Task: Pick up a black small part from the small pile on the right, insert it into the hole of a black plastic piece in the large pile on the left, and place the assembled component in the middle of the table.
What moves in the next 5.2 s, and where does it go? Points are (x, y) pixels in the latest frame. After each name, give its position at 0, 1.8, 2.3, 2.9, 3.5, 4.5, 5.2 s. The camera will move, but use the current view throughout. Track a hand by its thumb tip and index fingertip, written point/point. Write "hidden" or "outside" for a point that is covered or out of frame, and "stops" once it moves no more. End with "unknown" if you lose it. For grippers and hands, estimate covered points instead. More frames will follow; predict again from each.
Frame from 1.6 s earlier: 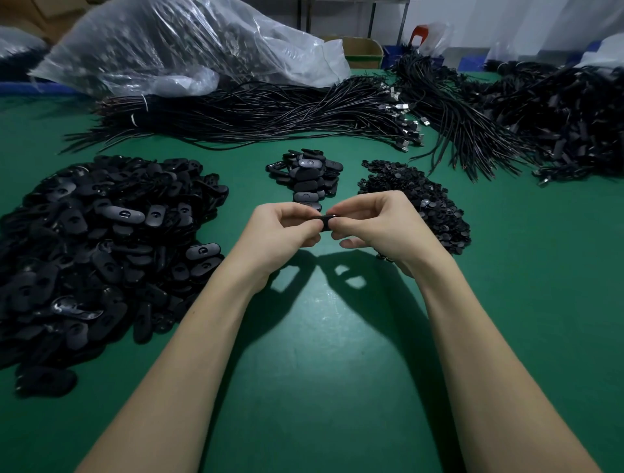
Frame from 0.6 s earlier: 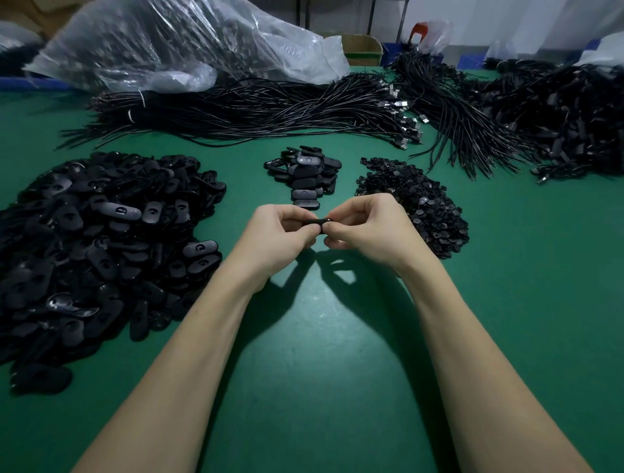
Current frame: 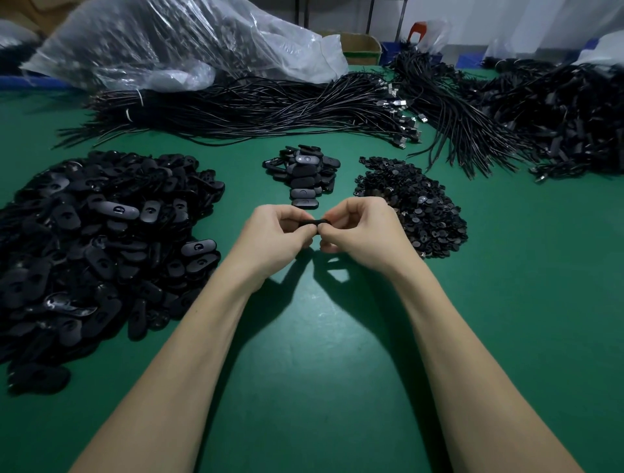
black oval plastic shell: (199, 248) (199, 248) (251, 222) (316, 191) (324, 218) stops
small black round button: hidden hidden hidden hidden (371, 232) (347, 201) (328, 215)
left hand: (314, 226)/(315, 225) (307, 231)/(302, 237) unknown
right hand: (323, 231)/(325, 228) (218, 217)/(217, 217) (210, 244)/(207, 234) (330, 194)/(329, 193) (364, 229)/(379, 232) (350, 204)/(345, 199) (328, 211)/(329, 211)

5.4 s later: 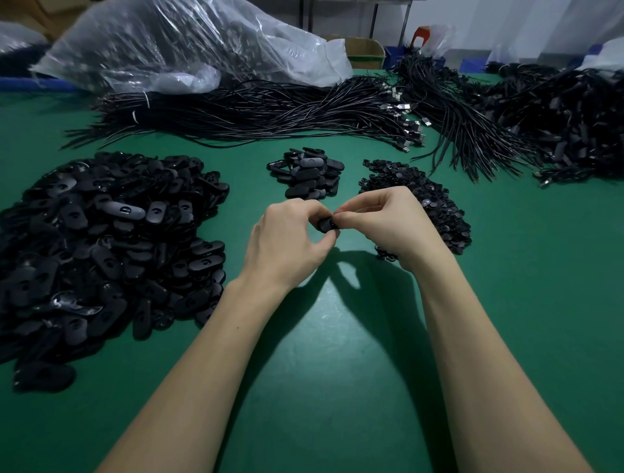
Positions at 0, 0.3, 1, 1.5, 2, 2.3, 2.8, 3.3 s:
right hand: (333, 213)/(335, 215) (331, 217)/(331, 215) (337, 219)/(340, 211) (338, 216)/(340, 208) (342, 217)/(341, 212) (339, 221)/(341, 216) (336, 228)/(339, 224) (337, 230)/(338, 224)

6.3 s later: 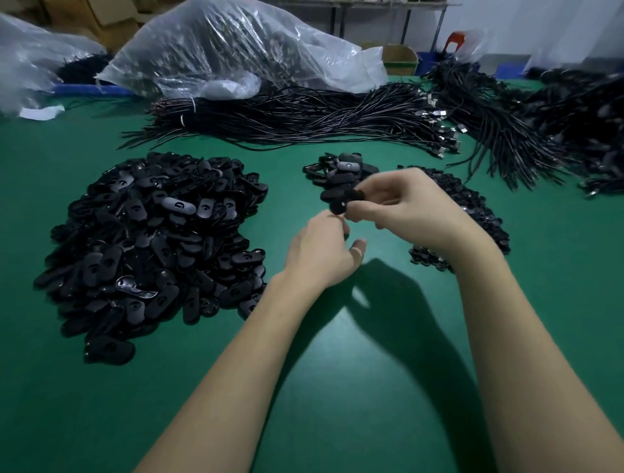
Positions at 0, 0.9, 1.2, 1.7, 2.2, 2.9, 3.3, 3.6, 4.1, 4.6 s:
black oval plastic shell: (343, 201) (370, 223) (369, 222) (371, 223) (371, 224) (374, 216) (374, 218) (372, 219) (369, 217) (361, 222)
small black round button: hidden (406, 238) (398, 210) (377, 217) (375, 220) hidden hidden hidden hidden hidden
left hand: (364, 235)/(348, 223) (367, 230)/(368, 216) (365, 231)/(365, 218) (375, 230)/(371, 218) (376, 231)/(374, 218) (374, 220)/(380, 216) (371, 220)/(376, 215) (368, 222)/(373, 216) (365, 222)/(371, 218) (361, 224)/(364, 223)
right hand: (347, 204)/(347, 206) (403, 234)/(404, 235) (403, 202)/(397, 208) (383, 213)/(378, 216) (379, 215)/(379, 216) (381, 217)/(385, 216) (383, 218)/(382, 216) (378, 220)/(380, 218) (375, 220)/(377, 219) (367, 228)/(371, 228)

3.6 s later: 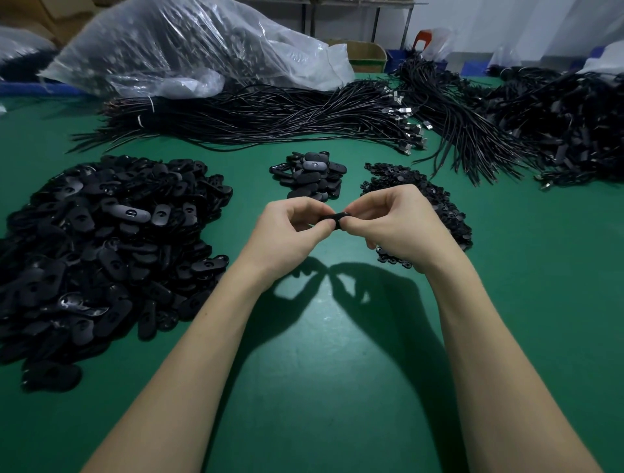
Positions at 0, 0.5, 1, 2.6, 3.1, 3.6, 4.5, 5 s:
black oval plastic shell: (209, 264) (209, 264) (209, 264) (209, 264) (235, 223) (265, 175) (328, 229) (321, 227)
left hand: (333, 222)/(336, 217) (330, 223)/(335, 219) (327, 225)/(329, 224) (325, 237)/(322, 236) unknown
right hand: (343, 220)/(344, 218) (339, 220)/(342, 219) (332, 228)/(335, 228) (274, 182)/(269, 185) (210, 262)/(204, 254) (268, 177)/(263, 177) (384, 214)/(380, 213) (402, 219)/(398, 222)

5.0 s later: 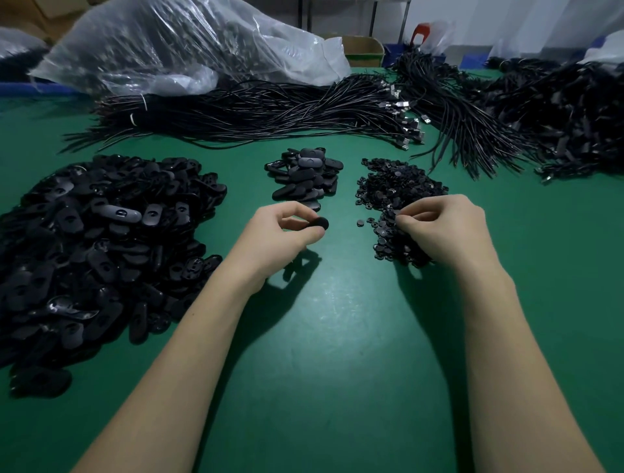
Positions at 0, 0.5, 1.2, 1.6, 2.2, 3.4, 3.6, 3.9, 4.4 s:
black oval plastic shell: (317, 224) (321, 223) (325, 214) (323, 215) (322, 221) (321, 223) (319, 226) stops
small black round button: (397, 216) (358, 217) (334, 213) (331, 212) hidden hidden hidden hidden hidden
left hand: (325, 226)/(323, 222) (316, 219)/(324, 215) (317, 212)/(321, 210) (313, 211)/(321, 211) (316, 217)/(325, 217) (321, 224)/(322, 222) stops
right hand: (399, 215)/(395, 218) (360, 216)/(360, 216) (336, 211)/(336, 213) (336, 209)/(335, 211) (331, 214)/(332, 216) (325, 223)/(330, 222) (324, 228)/(330, 228) (323, 232)/(330, 230) (326, 239)/(323, 224)

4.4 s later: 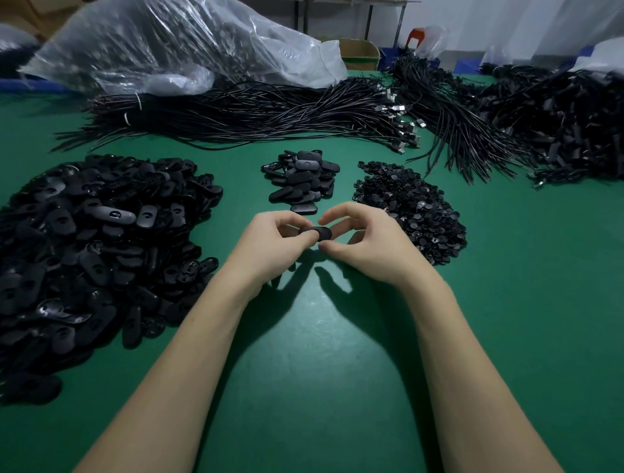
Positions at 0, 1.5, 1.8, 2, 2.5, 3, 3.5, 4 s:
black oval plastic shell: (318, 233) hidden hidden hidden (304, 198) (304, 198) hidden hidden
black oval plastic shell: hidden hidden hidden hidden (321, 189) (339, 233) (325, 231) (324, 225)
right hand: (323, 242)/(321, 227) (235, 219)/(227, 223) (212, 260)/(200, 249) (214, 254)/(211, 244) (316, 200)/(322, 197) (344, 243)/(344, 231) (387, 236)/(382, 234) (391, 228)/(384, 215)

